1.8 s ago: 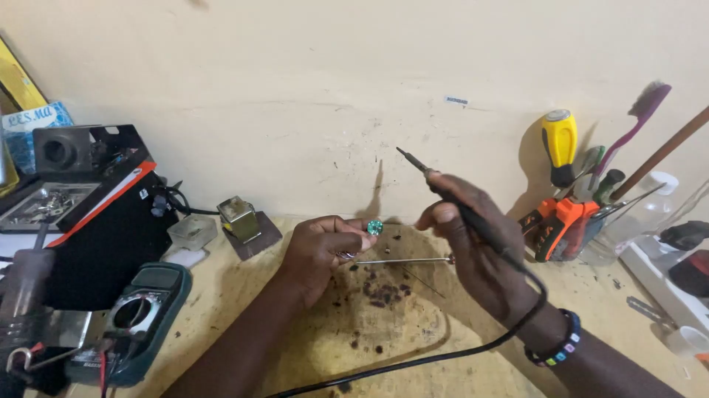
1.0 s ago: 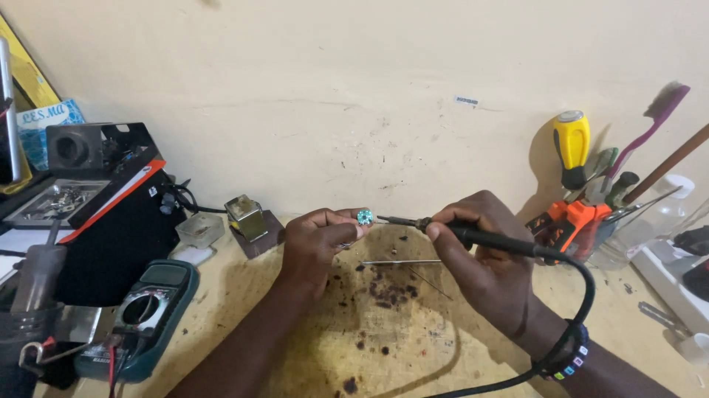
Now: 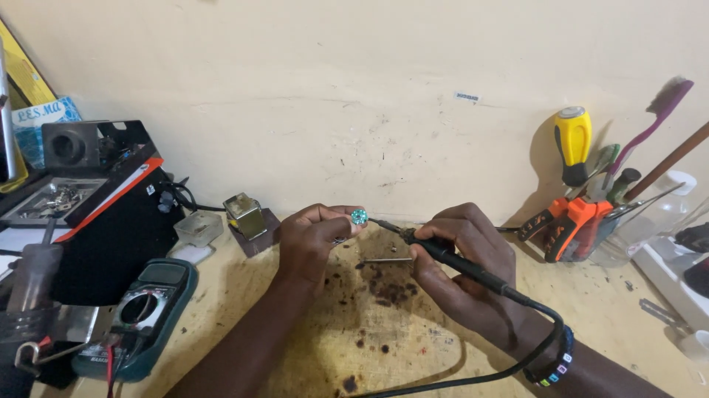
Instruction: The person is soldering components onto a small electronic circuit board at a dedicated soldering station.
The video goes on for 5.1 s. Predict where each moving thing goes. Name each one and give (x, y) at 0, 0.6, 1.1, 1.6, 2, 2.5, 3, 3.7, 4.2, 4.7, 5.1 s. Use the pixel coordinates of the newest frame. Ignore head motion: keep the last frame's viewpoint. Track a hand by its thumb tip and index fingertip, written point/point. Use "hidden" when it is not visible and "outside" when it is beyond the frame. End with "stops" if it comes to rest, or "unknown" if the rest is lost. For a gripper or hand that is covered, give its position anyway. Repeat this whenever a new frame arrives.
black soldering iron: (439, 252) (443, 250) (442, 256) (434, 273) (429, 271) (422, 273) (426, 270) (420, 275) stops
right hand: (414, 247)/(419, 233) (419, 243)/(424, 230) (416, 251)/(423, 238) (406, 267)/(411, 251) (402, 264)/(408, 248) (399, 269)/(403, 250) (400, 262)/(406, 247) (394, 269)/(401, 250) stops

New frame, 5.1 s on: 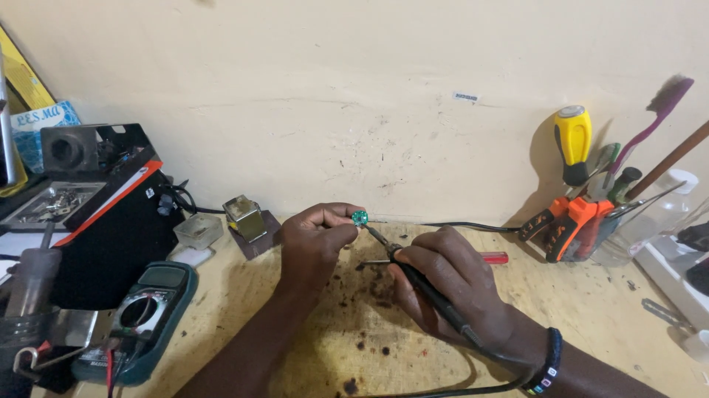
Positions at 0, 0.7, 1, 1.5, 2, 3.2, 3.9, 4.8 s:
black soldering iron: (418, 280) (416, 279) (416, 279) (417, 282) (414, 287) (437, 247) (436, 250) (434, 253)
right hand: (392, 275)/(398, 255) (391, 276)/(396, 254) (391, 273)/(396, 254) (393, 275)/(397, 258) (392, 279)/(398, 264) (413, 242)/(416, 230) (412, 247)/(414, 232) (412, 249)/(415, 235)

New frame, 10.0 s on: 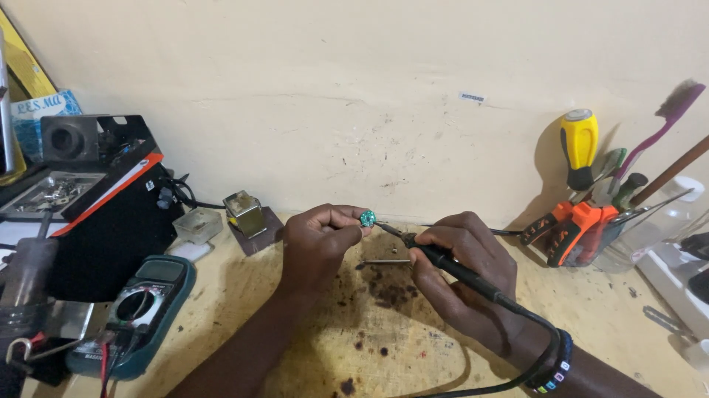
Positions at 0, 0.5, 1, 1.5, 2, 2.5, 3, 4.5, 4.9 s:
black soldering iron: (439, 258) (438, 261) (435, 264) (439, 260) (460, 224) (460, 227) (459, 226) (461, 227) (470, 209)
right hand: (414, 252)/(418, 239) (412, 256)/(417, 242) (412, 258)/(415, 246) (415, 255)/(417, 242) (440, 217)/(442, 220) (437, 222)/(438, 221) (436, 222)/(436, 221) (438, 223)/(437, 220) (465, 202)/(459, 204)

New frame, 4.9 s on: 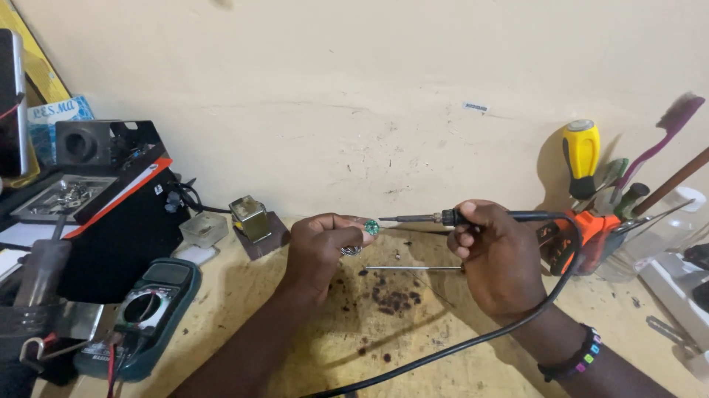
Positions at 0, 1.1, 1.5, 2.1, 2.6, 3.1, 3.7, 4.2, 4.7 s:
black soldering iron: (471, 217) (461, 207) (396, 189) (307, 184) (300, 194) (312, 192) (384, 199) (310, 194) (460, 211)
small round green circuit board: (371, 227) (396, 293) (387, 296) stops
small coil of silver solder wire: (351, 250) (369, 294) (272, 195) (242, 199) hidden hidden hidden hidden (324, 226)
left hand: (369, 233)/(368, 234) (388, 287)/(393, 280) (272, 180)/(272, 175) (245, 185)/(241, 183) (248, 190)/(245, 184) (247, 189)/(243, 183) (245, 187)/(241, 184) (244, 186)/(240, 182) (351, 221)/(353, 217)
right hand: (467, 209)/(460, 212) (451, 202)/(446, 199) (386, 183)/(379, 183) (286, 188)/(292, 192) (274, 203)/(280, 199) (289, 206)/(297, 201) (383, 188)/(378, 199) (291, 202)/(295, 199) (460, 204)/(456, 207)

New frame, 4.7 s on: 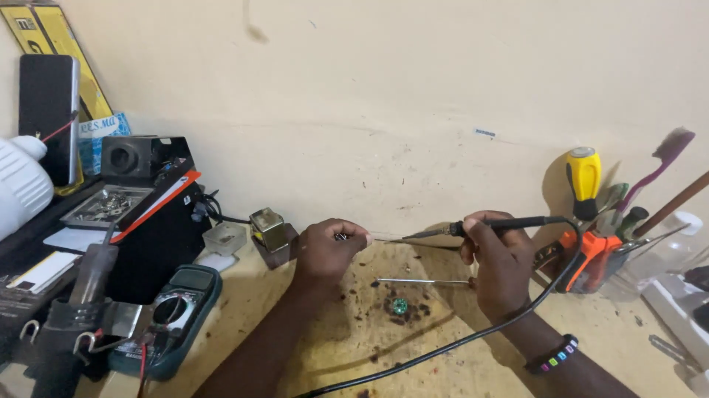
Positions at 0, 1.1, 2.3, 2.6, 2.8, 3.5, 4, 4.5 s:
black soldering iron: (471, 227) (452, 233) (453, 233) (453, 233) (453, 234) (476, 224) (479, 224) (484, 223)
small coil of silver solder wire: (341, 237) (348, 245) (349, 245) (348, 245) (348, 246) (351, 258) hidden hidden
left hand: (367, 233)/(368, 229) (371, 245)/(373, 244) (373, 248)/(375, 245) (373, 247)/(375, 245) (374, 248)/(375, 246) (364, 258)/(374, 254) (362, 252)/(365, 250) (388, 305)/(396, 286)
right hand: (471, 220)/(466, 223) (438, 232)/(437, 228) (439, 230)/(437, 229) (437, 231)/(437, 230) (438, 231)/(437, 229) (465, 218)/(461, 222) (469, 216)/(465, 220) (477, 216)/(473, 218)

